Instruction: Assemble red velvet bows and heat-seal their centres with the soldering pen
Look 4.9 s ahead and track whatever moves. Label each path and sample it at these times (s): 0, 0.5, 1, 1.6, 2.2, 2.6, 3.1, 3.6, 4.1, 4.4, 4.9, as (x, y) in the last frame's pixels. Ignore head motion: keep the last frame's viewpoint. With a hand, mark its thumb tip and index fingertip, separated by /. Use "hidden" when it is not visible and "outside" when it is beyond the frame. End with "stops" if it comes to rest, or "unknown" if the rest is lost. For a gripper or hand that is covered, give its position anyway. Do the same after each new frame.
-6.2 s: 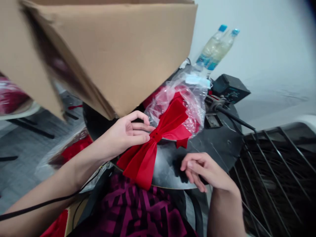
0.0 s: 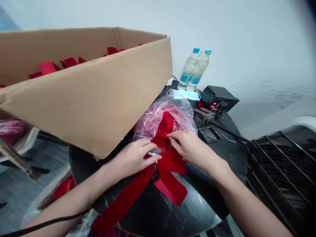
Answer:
red velvet bow with long tails: (157, 161) (156, 162) (157, 161) (157, 161) (157, 161) (157, 161) (157, 161) (155, 167) (165, 170) (176, 162) (173, 153)
short red velvet strip: (167, 134) (179, 120) (175, 138) (171, 140) (170, 140) (170, 142) (169, 148) (180, 193) (215, 193) (217, 171) (207, 156)
left hand: (159, 155)/(159, 149) (163, 146)/(162, 139) (171, 139)/(169, 138) (171, 146)/(169, 139) (172, 144)/(169, 132) (170, 146)/(167, 137) (168, 149)/(170, 148) (159, 172)/(160, 160) (175, 187)/(171, 163) (183, 168)/(179, 156) (174, 149)/(168, 151)
right hand: (171, 139)/(165, 140) (189, 129)/(186, 127) (183, 138)/(184, 120) (177, 145)/(179, 142) (174, 142)/(171, 140) (173, 146)/(168, 144) (172, 150)/(168, 154) (183, 191)/(179, 198) (218, 198)/(213, 201) (226, 176)/(220, 175) (221, 162)/(214, 160)

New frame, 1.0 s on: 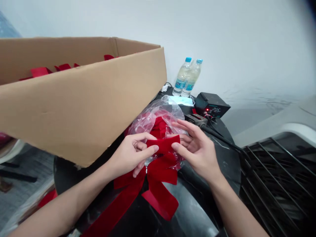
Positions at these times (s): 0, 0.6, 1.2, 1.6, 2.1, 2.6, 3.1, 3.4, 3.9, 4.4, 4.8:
red velvet bow with long tails: (147, 170) (147, 170) (147, 170) (147, 170) (147, 170) (144, 176) (150, 180) (163, 170) (162, 161) (159, 158) (162, 157)
short red velvet strip: (163, 145) (159, 147) (159, 147) (160, 149) (158, 155) (169, 205) (202, 206) (206, 180) (196, 164) (163, 159) (164, 158)
left hand: (160, 146)/(159, 145) (159, 154)/(157, 146) (160, 152)/(158, 139) (159, 153)/(157, 144) (157, 156)/(160, 155) (148, 181)/(150, 168) (159, 200)/(158, 172) (169, 177)/(167, 164) (162, 156)/(156, 159) (165, 154)/(161, 152) (166, 159)/(157, 158)
right hand: (172, 145)/(173, 126) (165, 152)/(167, 150) (163, 149)/(161, 146) (161, 153)/(158, 150) (161, 157)/(158, 162) (172, 203)/(168, 211) (204, 212)/(200, 215) (214, 186)/(209, 185) (210, 171)/(203, 168) (163, 164)/(161, 172) (163, 163)/(161, 170)

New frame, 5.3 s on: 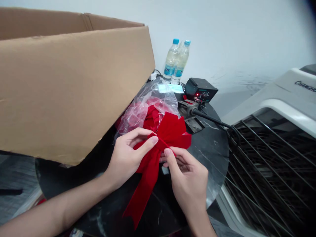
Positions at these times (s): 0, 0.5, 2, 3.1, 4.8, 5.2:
red velvet bow with long tails: (158, 140) (158, 141) (160, 144) (164, 147) (156, 146) (159, 151)
short red velvet strip: (162, 143) (162, 143) (163, 144) (168, 149) (165, 149) (167, 156)
left hand: (159, 138)/(156, 137) (157, 136)/(152, 137) (159, 140)/(157, 139) (163, 148)/(162, 145) (158, 145)/(152, 145) (163, 150)/(156, 149)
right hand: (165, 151)/(163, 153) (164, 148)/(161, 152) (166, 148)/(170, 155) (170, 154)/(175, 158) (212, 201)/(207, 207) (177, 161)/(168, 156)

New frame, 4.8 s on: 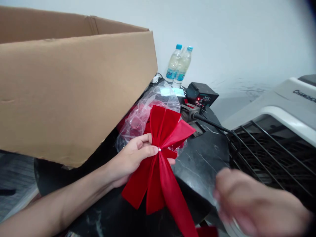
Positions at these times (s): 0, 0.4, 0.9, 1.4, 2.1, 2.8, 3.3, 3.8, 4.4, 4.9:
red velvet bow with long tails: (159, 149) (162, 155) (164, 166) (162, 171) (157, 178) (158, 173) (163, 162) (165, 160) (158, 148) (161, 150)
short red velvet strip: (168, 153) (170, 160) (168, 171) (165, 171) (160, 175) (161, 170) (167, 166) (168, 162) (160, 152) (162, 154)
left hand: (161, 149)/(155, 149) (166, 154)/(158, 153) (171, 167)/(162, 156) (168, 172)/(158, 150) (163, 186)/(165, 157) (165, 178)/(166, 157) (168, 170)/(161, 167) (171, 167)/(165, 166) (163, 153)/(158, 149) (161, 156)/(159, 151)
right hand: (215, 207)/(212, 213) (180, 165)/(171, 160) (184, 181)/(172, 178) (174, 176)/(167, 172) (167, 175)/(167, 178) (167, 168)/(166, 172) (177, 172)/(176, 167) (179, 167)/(173, 165) (164, 162)/(160, 159) (168, 162)/(165, 165)

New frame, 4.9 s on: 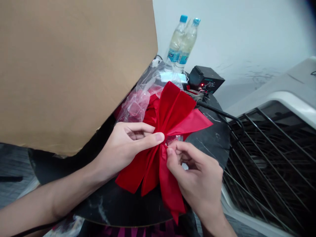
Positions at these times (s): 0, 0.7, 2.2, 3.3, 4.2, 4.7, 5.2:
red velvet bow with long tails: (162, 137) (155, 126) (164, 136) (169, 138) (167, 137) (164, 133) (160, 134)
short red velvet strip: (163, 142) (156, 126) (164, 136) (169, 138) (167, 137) (164, 133) (160, 134)
black soldering pen: (212, 109) (212, 109) (212, 109) (212, 109) (212, 109) (227, 108) (238, 164)
left hand: (163, 144)/(160, 138) (156, 128)/(157, 129) (164, 137)/(165, 123) (170, 142)/(169, 133) (166, 140)/(167, 133) (164, 136)/(164, 129) (161, 137)/(161, 132)
right hand: (169, 150)/(166, 153) (156, 172)/(154, 177) (165, 136)/(165, 142) (171, 136)/(170, 142) (200, 114)/(208, 107) (213, 106)/(217, 103) (226, 155)/(229, 152)

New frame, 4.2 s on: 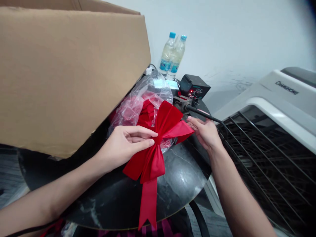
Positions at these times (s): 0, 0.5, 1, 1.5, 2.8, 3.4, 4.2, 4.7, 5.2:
red velvet bow with long tails: (157, 138) (155, 135) (152, 137) stops
short red velvet strip: (157, 138) (155, 135) (152, 137) stops
black soldering pen: (200, 113) (210, 112) (209, 157) (195, 155) (191, 156) (192, 161) (191, 162) (203, 158) (220, 117)
left hand: (157, 141)/(158, 135) (155, 138)/(155, 131) (153, 139)/(153, 134) (152, 140)/(152, 135) (151, 140)/(152, 136) (149, 139)/(151, 135) stops
right hand: (188, 118)/(196, 111) (200, 110)/(203, 108) (207, 152)/(209, 149) (181, 154)/(187, 147) (174, 150)/(180, 149) (172, 153)/(178, 150) (170, 153)/(175, 149) (186, 151)/(193, 148) (212, 113)/(218, 113)

